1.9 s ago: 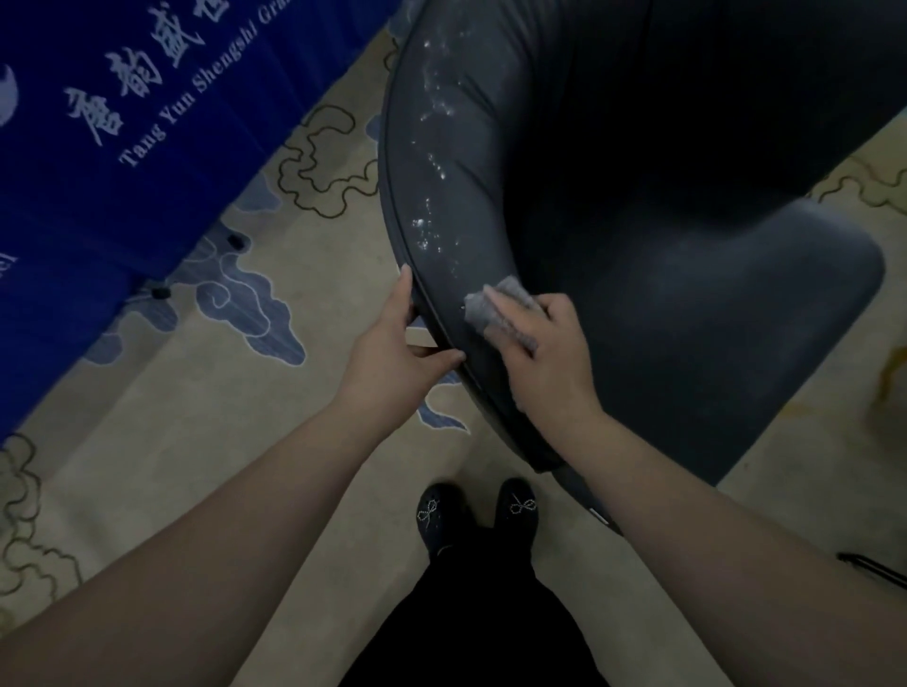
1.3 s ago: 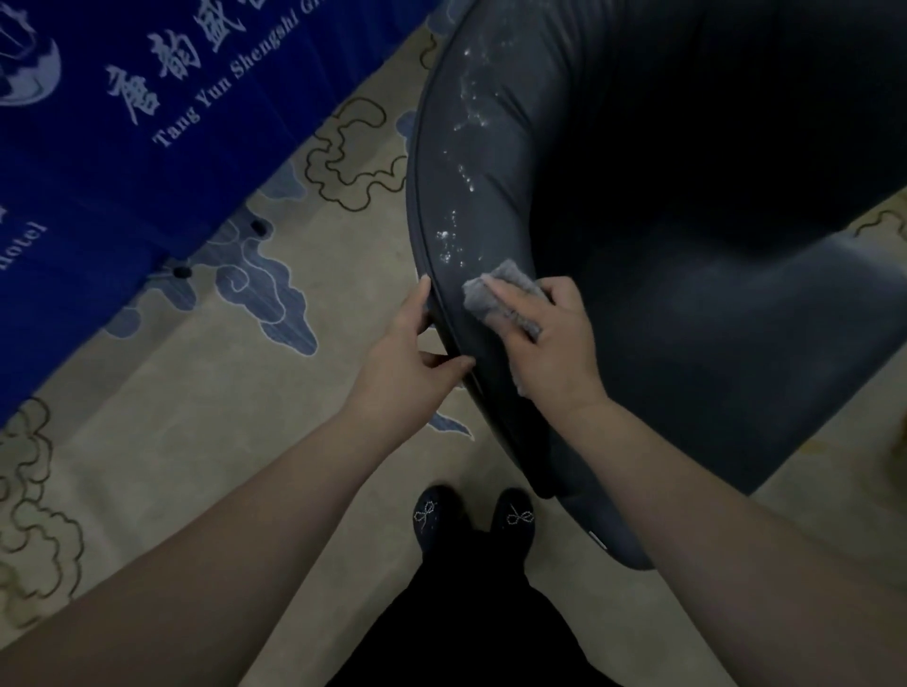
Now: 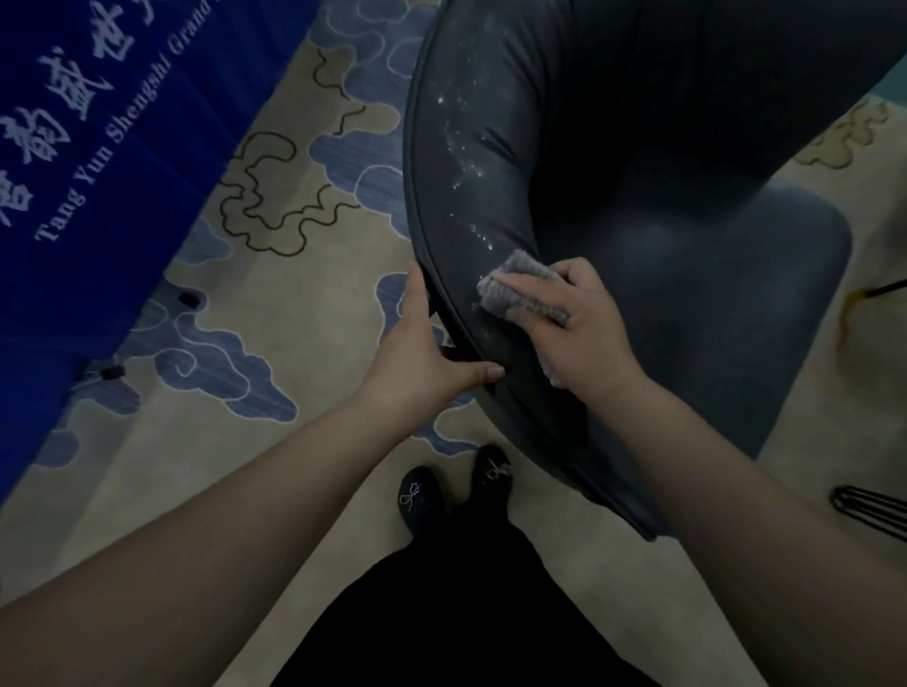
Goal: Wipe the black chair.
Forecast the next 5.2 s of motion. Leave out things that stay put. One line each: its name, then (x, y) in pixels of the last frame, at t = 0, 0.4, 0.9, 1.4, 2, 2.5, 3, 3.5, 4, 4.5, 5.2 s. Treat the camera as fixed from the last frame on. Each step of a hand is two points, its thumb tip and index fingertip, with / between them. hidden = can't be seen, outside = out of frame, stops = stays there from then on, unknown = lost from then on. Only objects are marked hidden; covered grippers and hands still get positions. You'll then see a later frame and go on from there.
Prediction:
small grey cleaning cloth: (520, 288) (496, 271) (506, 278) (489, 243) (464, 137) (482, 99) (466, 82) (458, 71) (482, 48) (502, 7) outside
left hand: (504, 370)/(446, 253) (496, 373)/(435, 247) (493, 334)/(442, 223) (484, 294)/(415, 184) (474, 231)/(402, 130) (465, 220)/(412, 111) (459, 202)/(406, 87) (447, 179)/(413, 65) (459, 113)/(437, 12) (471, 72)/outside (475, 32)/outside
right hand: (509, 310)/(501, 267) (490, 298)/(471, 265) (500, 304)/(480, 274) (479, 267)/(461, 246) (459, 163)/(443, 125) (470, 119)/(465, 81) (453, 105)/(445, 71) (451, 89)/(440, 60) (469, 69)/(460, 31) (491, 22)/outside outside

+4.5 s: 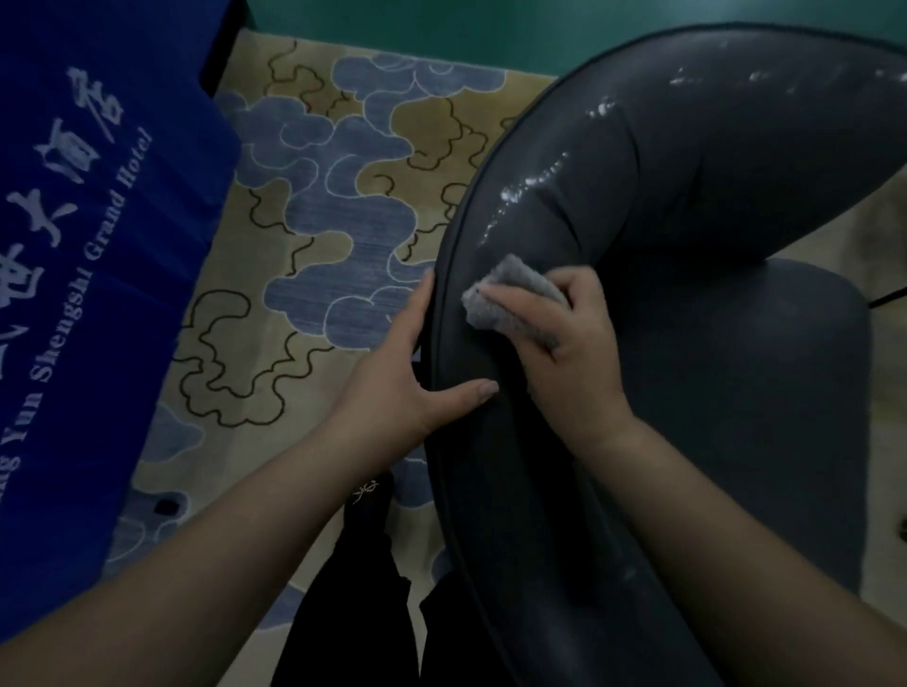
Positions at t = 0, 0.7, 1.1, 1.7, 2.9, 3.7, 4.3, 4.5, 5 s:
small grey cleaning cloth: (510, 297) (513, 216) (543, 166) (559, 179) (558, 133) (597, 96) (598, 140) (597, 162) (679, 140)
left hand: (494, 388)/(433, 265) (486, 337)/(463, 217) (504, 269)/(477, 197) (518, 217)/(477, 161) (515, 220)/(477, 164) (512, 211)/(477, 163) (514, 218)/(478, 169) (517, 212)/(477, 165) (563, 132)/(550, 94)
right hand: (500, 313)/(487, 276) (497, 235)/(492, 200) (526, 180)/(527, 145) (540, 199)/(542, 157) (551, 151)/(546, 116) (588, 113)/(584, 82) (576, 165)/(588, 125) (579, 179)/(588, 141) (657, 150)/(680, 116)

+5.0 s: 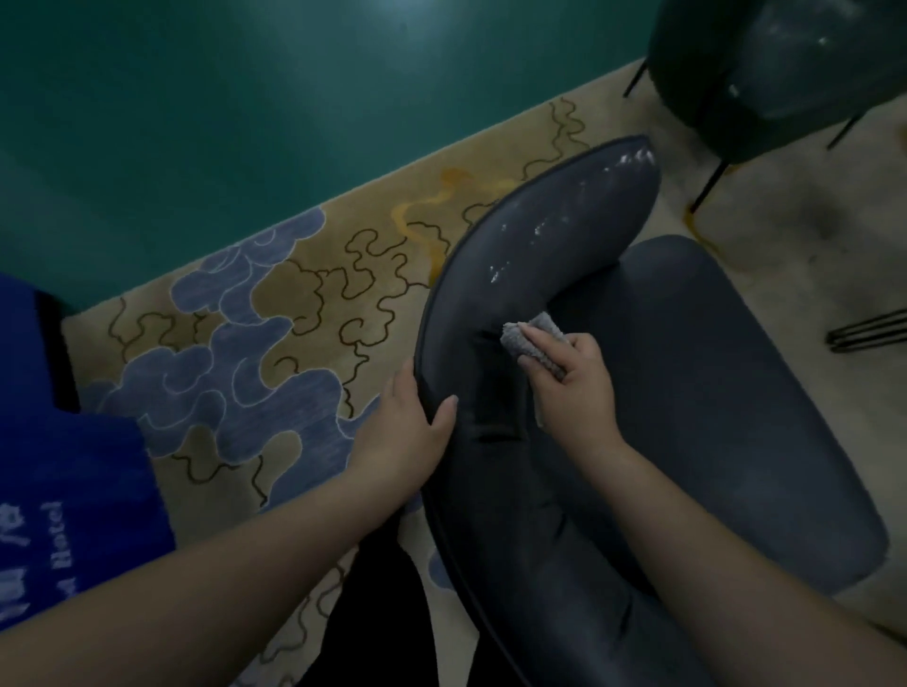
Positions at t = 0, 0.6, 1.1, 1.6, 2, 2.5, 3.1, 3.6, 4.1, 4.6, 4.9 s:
small grey cleaning cloth: (533, 341) (533, 247) (530, 223) (525, 209) (585, 189) (589, 166) (596, 164) (686, 139) (647, 147) (649, 136) (634, 158)
left hand: (454, 389)/(419, 350) (466, 298)/(460, 260) (483, 247)/(495, 220) (502, 229)/(530, 191) (538, 210)/(538, 188) (545, 198)/(542, 173) (547, 199)/(540, 169) stops
right hand: (523, 355)/(521, 324) (520, 252)/(525, 230) (517, 234)/(521, 206) (513, 219)/(515, 192) (572, 197)/(586, 169) (576, 175)/(578, 151) (583, 169)/(593, 145) (677, 139)/(695, 121) (640, 157)/(646, 135) (640, 145)/(642, 125) (632, 162)/(641, 142)

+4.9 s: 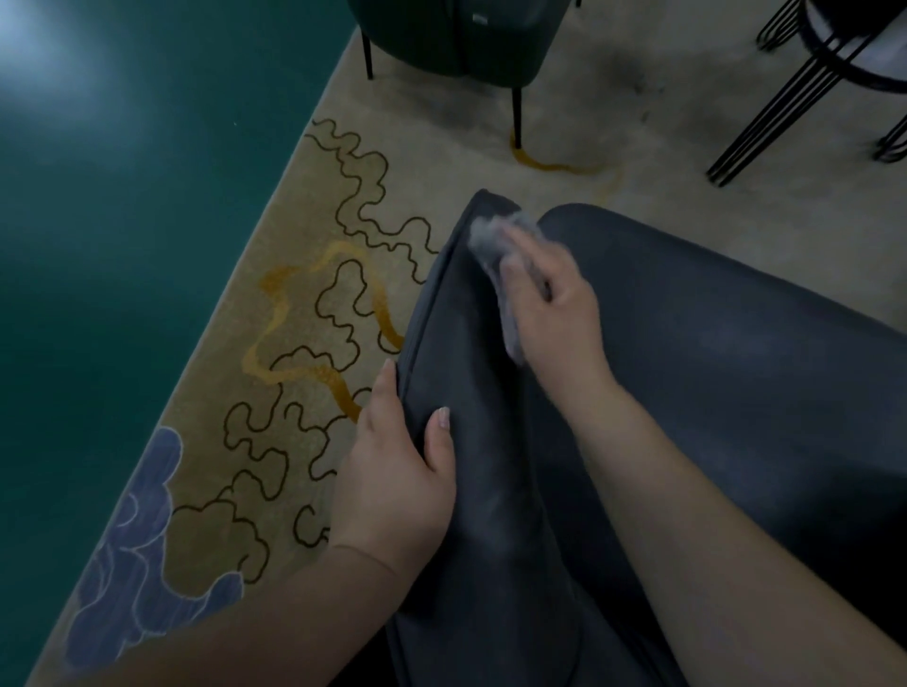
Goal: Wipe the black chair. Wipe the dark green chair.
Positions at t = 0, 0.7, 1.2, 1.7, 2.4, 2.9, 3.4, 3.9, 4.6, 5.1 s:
small grey cleaning cloth: (503, 252) (494, 304) (508, 409) (575, 395) (236, 94) outside outside outside outside outside
left hand: (445, 410)/(390, 346) (444, 412)/(388, 352) (439, 406)/(386, 354) (375, 384)/(364, 321) (17, 90)/(55, 41) outside outside outside outside outside
right hand: (506, 260)/(495, 224) (485, 324)/(476, 276) (499, 431)/(484, 389) (561, 402)/(569, 357) (215, 78)/(253, 58) outside outside outside outside outside

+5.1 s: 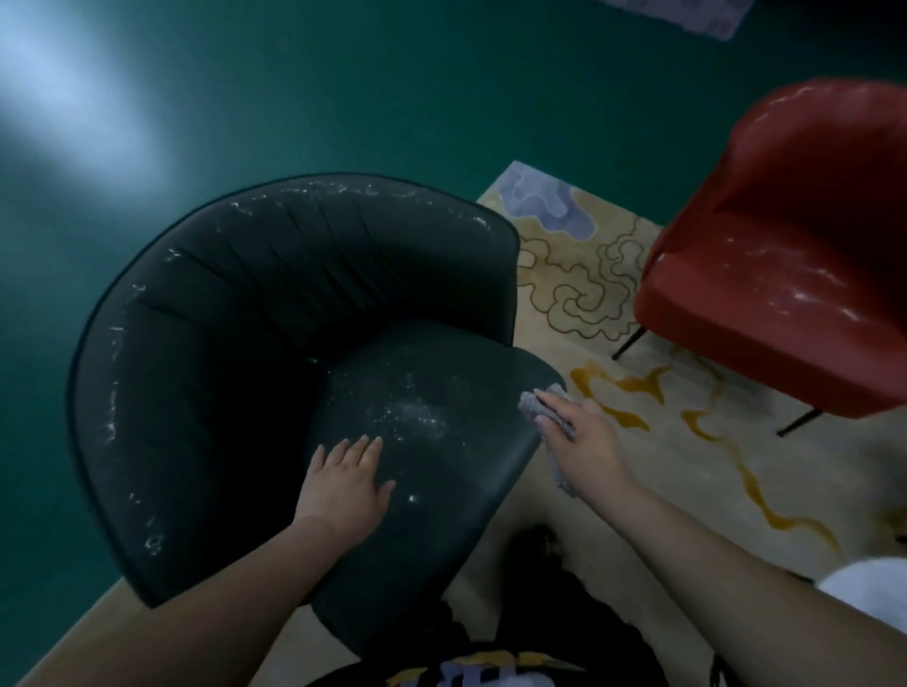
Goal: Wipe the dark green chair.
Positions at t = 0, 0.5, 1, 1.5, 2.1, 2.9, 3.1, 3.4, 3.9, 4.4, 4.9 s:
small grey cleaning cloth: (546, 411) (468, 347) (404, 413) (364, 496) (354, 504) (371, 503) (355, 493) (371, 518) (395, 517) (372, 467) (405, 466)
left hand: (392, 474)/(375, 428) (382, 458)/(342, 439) (363, 531)/(316, 531) (373, 545)/(330, 548) (391, 542)/(335, 548) (390, 534)/(330, 543) (398, 534)/(333, 540) (400, 536)/(334, 541) (402, 542)/(338, 541) (409, 542)/(346, 539) (410, 537)/(346, 536)
right hand: (540, 415)/(538, 390) (467, 353)/(454, 340) (407, 424)/(387, 407) (371, 503)/(344, 489) (366, 510)/(342, 507) (383, 507)/(362, 505) (366, 492)/(348, 492) (382, 517)/(366, 519) (402, 515)/(386, 517) (384, 471)/(365, 464) (416, 471)/(396, 463)

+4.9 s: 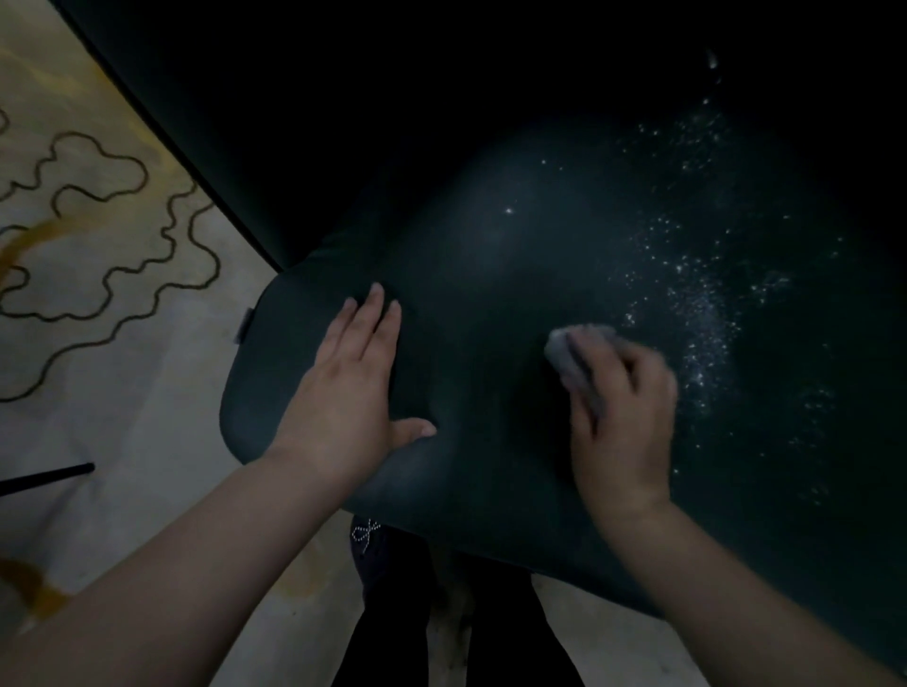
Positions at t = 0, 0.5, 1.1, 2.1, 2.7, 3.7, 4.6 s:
small grey cleaning cloth: (578, 356) (551, 387) (565, 286) (582, 233) (539, 164) (692, 95) (719, 40)
left hand: (439, 423)/(396, 288) (448, 418)/(412, 284) (505, 375)/(461, 252) (509, 314)/(454, 204) (539, 269)/(469, 163) (631, 191)/(588, 93) (656, 152)/(613, 70)
right hand: (574, 383)/(577, 333) (546, 420)/(545, 365) (576, 317)/(566, 266) (582, 266)/(579, 212) (548, 193)/(532, 143) (700, 109)/(709, 63) (727, 53)/(729, 31)

